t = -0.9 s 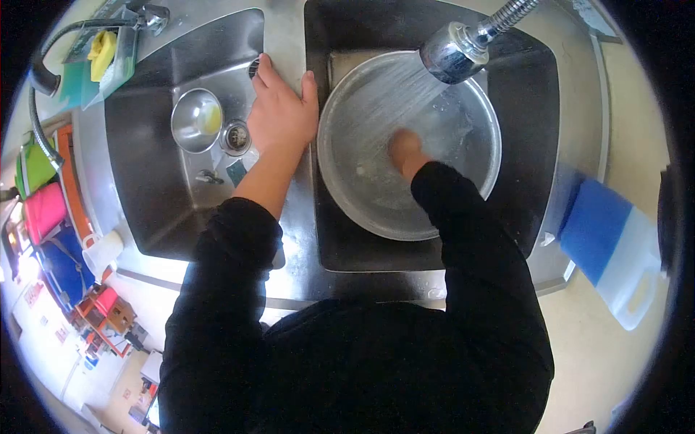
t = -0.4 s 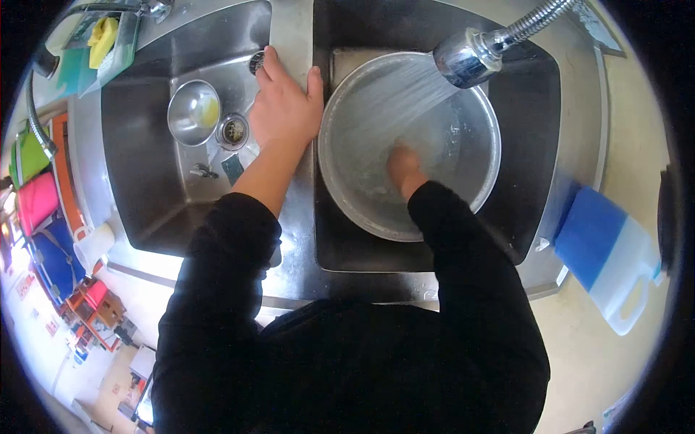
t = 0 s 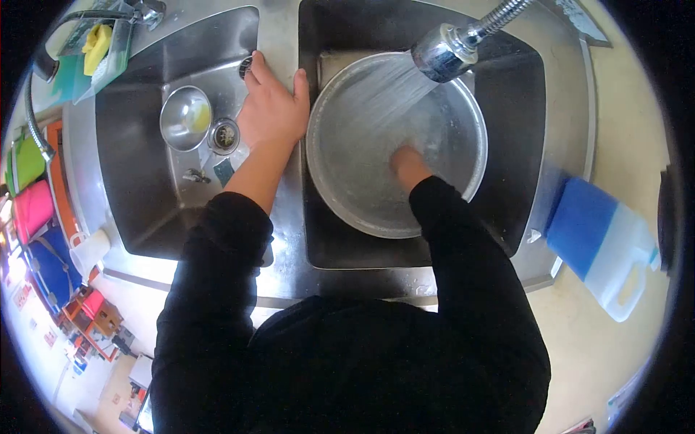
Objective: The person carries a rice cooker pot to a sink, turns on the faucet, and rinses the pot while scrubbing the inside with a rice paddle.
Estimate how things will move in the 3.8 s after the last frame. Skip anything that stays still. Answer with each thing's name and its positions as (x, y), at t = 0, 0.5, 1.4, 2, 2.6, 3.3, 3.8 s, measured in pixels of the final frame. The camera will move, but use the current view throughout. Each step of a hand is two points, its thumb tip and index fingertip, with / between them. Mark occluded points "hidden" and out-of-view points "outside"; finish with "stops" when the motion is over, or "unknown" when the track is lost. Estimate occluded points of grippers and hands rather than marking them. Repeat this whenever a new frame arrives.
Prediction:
small gray scrubber: hidden (410, 141) (432, 142) (450, 125) (449, 125) (358, 189) (361, 205)
right hand: (397, 161)/(399, 159) (403, 148)/(405, 143) (441, 139)/(443, 139) (446, 148)/(450, 146) (448, 140)/(450, 140) (372, 197)/(371, 194) (373, 211)/(373, 211)

